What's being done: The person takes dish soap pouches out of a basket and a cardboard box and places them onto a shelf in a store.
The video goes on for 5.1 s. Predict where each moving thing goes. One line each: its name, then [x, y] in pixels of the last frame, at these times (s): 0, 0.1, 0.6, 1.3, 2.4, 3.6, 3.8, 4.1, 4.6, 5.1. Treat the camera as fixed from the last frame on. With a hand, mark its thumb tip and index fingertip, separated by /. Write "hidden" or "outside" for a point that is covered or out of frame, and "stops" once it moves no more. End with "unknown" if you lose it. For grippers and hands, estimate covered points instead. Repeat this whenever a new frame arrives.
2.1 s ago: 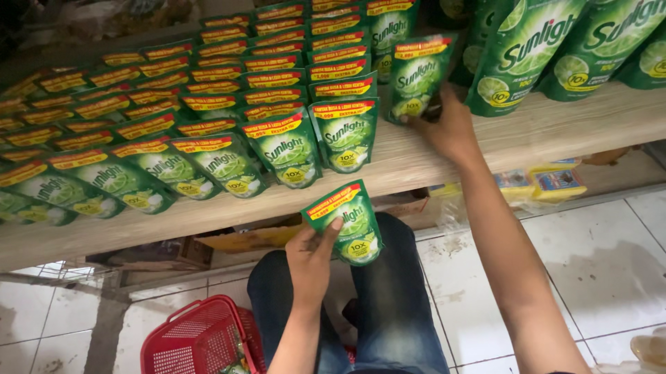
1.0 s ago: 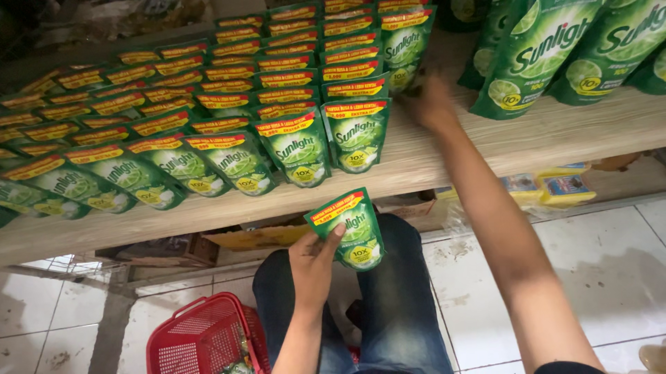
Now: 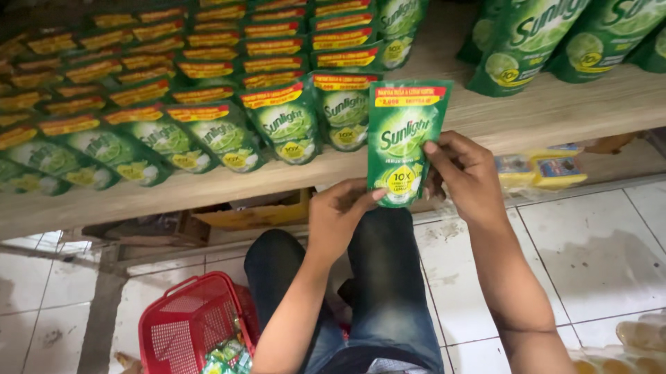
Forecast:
small green Sunlight soap pouch: [404, 143] [421, 134] [398, 31] [407, 39] hidden hidden hidden hidden hidden hidden
small green Sunlight soap pouch: hidden hidden hidden hidden [247, 360] [242, 329] [246, 327] [261, 322] [242, 335] [242, 342]
left hand: [379, 194]/[379, 182] [375, 189]/[377, 178] [381, 160]/[372, 130] [378, 171]/[374, 145] [262, 370]/[248, 366] [216, 354]/[224, 349] [224, 354]/[231, 349] [229, 350]/[237, 342] [223, 351]/[222, 352] [229, 352]/[228, 353]
right hand: [429, 146]/[423, 148] [443, 135]/[436, 136] [408, 44]/[415, 33] [417, 70]/[428, 59] [282, 338]/[269, 328] [253, 311]/[258, 315] [255, 306]/[259, 305] [263, 309]/[273, 310] [259, 318]/[254, 311] [248, 328]/[245, 324]

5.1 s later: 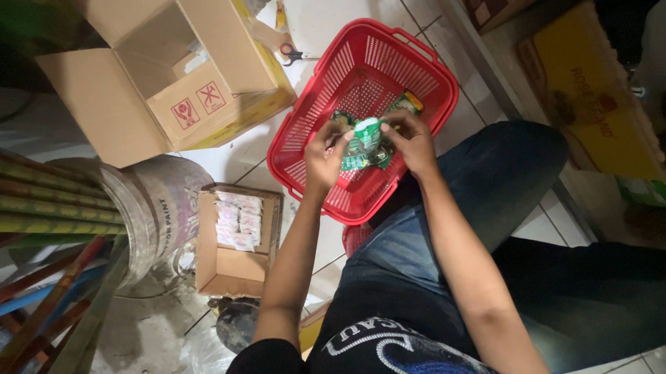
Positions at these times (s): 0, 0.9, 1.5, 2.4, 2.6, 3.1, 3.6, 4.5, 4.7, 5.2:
small green Sunlight soap pouch: [365, 135] [367, 122] [377, 136] [388, 110] [391, 112] [393, 113] [394, 122] [513, 228] [534, 237] [483, 191]
small green Sunlight soap pouch: [343, 118] [343, 118] [343, 118] [340, 114] [340, 117] [338, 123] [369, 153] [480, 221] [510, 215] [470, 126]
left hand: [350, 133]/[346, 129] [352, 143]/[355, 140] [369, 152]/[362, 131] [353, 135]/[361, 120] [358, 131]/[366, 122] [360, 141]/[363, 143] [364, 136]/[361, 133] [489, 148]/[481, 134] [433, 129]/[443, 107] [392, 166]/[405, 150]
right hand: [381, 128]/[382, 121] [404, 113]/[384, 118] [388, 121]/[382, 114] [403, 109]/[407, 107] [405, 111]/[410, 109] [413, 106]/[413, 112] [414, 137]/[399, 116] [504, 203]/[512, 182] [546, 200]/[551, 183] [490, 194]/[494, 177]

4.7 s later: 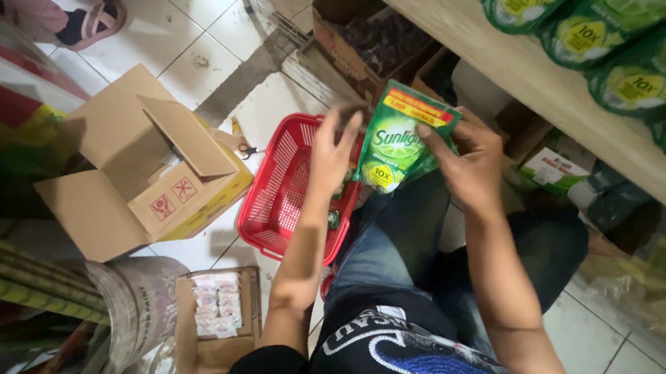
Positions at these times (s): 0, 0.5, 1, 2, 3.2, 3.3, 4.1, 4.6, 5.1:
small green Sunlight soap pouch: [429, 156] [399, 149] [367, 178] [421, 169] outside outside outside outside outside
small green Sunlight soap pouch: [401, 137] [377, 115] [375, 108] [363, 138] outside outside outside outside outside
left hand: [357, 121]/[361, 112] [342, 153]/[351, 148] [335, 149]/[343, 143] [361, 135]/[365, 126] outside outside outside outside outside
right hand: [421, 129]/[422, 122] [403, 149]/[405, 142] [376, 175]/[380, 166] [419, 178]/[417, 166] outside outside outside outside outside

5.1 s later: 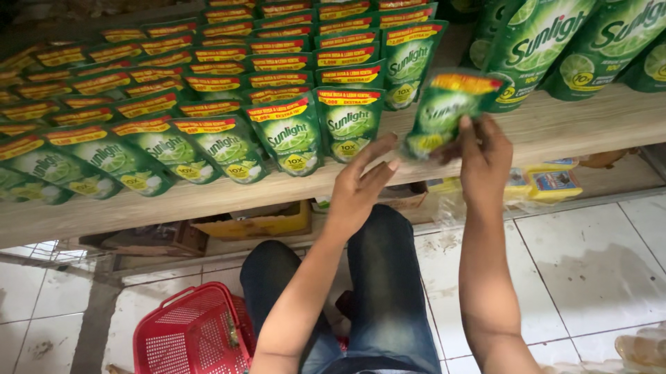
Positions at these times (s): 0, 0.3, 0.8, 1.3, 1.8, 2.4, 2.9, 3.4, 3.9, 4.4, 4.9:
small green Sunlight soap pouch: [447, 114] [407, 95] [419, 82] hidden hidden hidden hidden hidden hidden hidden hidden
small green Sunlight soap pouch: outside outside outside outside outside [255, 357] [259, 357] [234, 359] [211, 352] [184, 357] [188, 349]
left hand: [396, 165]/[393, 138] [396, 180]/[393, 153] [398, 184]/[401, 159] [256, 289]/[261, 275] outside/[238, 372] [265, 351]/[249, 345] [260, 369]/[253, 362] [249, 366]/[242, 371] [215, 368]/[221, 361] outside/[190, 369] [183, 362]/[197, 355]
right hand: [464, 120]/[456, 125] [398, 119]/[417, 107] [399, 125]/[442, 91] [306, 248]/[310, 237] [226, 353]/[213, 336] [247, 335]/[231, 317] [250, 331]/[241, 313] [247, 328]/[240, 314] [243, 339]/[231, 328] [221, 334]/[223, 331] [220, 313]/[225, 315]

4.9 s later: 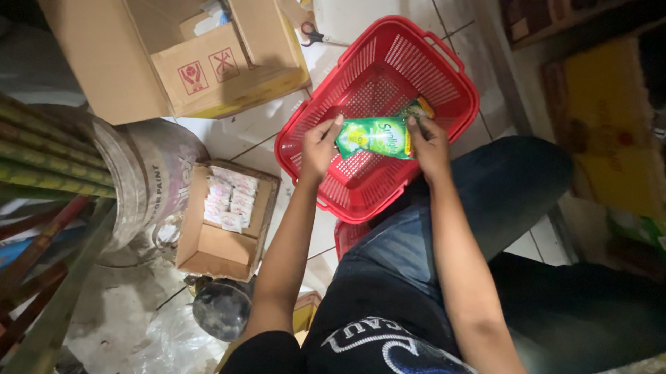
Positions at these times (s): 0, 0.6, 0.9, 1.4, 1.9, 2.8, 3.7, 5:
small green Sunlight soap pouch: [375, 137] [390, 123] [387, 126] [391, 130] [447, 111] [462, 117] outside hidden
small green Sunlight soap pouch: [417, 111] [417, 111] [417, 111] [417, 111] [417, 111] [396, 127] [496, 252] outside
left hand: [341, 119]/[350, 123] [356, 130]/[352, 131] [350, 135]/[344, 131] [353, 132]/[347, 128] [355, 133]/[352, 123] [397, 128]/[396, 114] [460, 238]/[470, 212] outside
right hand: [410, 120]/[405, 123] [423, 120]/[415, 113] [427, 117]/[415, 114] [432, 124]/[420, 117] [462, 122]/[462, 110] [480, 124]/[486, 116] [567, 272]/[553, 251] outside

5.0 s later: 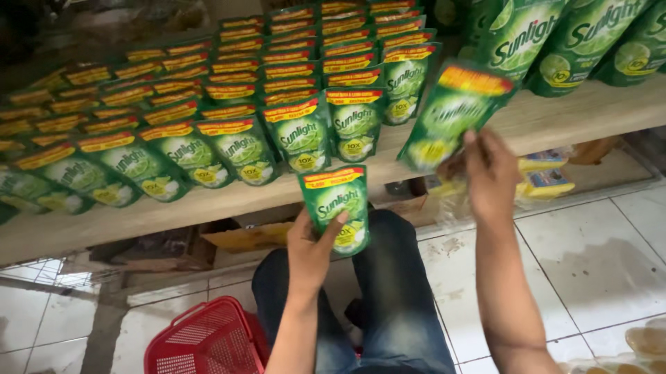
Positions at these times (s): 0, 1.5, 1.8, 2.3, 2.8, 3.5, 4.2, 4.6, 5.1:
small green Sunlight soap pouch: [455, 116] [422, 94] [422, 94] [422, 94] [422, 94] hidden hidden hidden hidden
small green Sunlight soap pouch: [338, 210] [348, 195] [359, 187] [430, 145] [425, 118] hidden hidden hidden hidden
red plastic basket: [204, 343] [204, 343] [204, 343] [204, 343] [204, 343] [204, 343] outside outside outside
left hand: [344, 215]/[338, 199] [357, 209]/[351, 197] [350, 211]/[353, 198] [392, 184]/[386, 159] [393, 178]/[382, 148] [345, 220]/[340, 203] outside outside outside
right hand: [468, 137]/[460, 136] [374, 227]/[371, 214] [386, 217]/[381, 211] [443, 169]/[437, 170] [427, 137]/[431, 131] [438, 186]/[432, 187] [234, 325]/[215, 306] [235, 305]/[224, 299] [212, 307]/[198, 305]

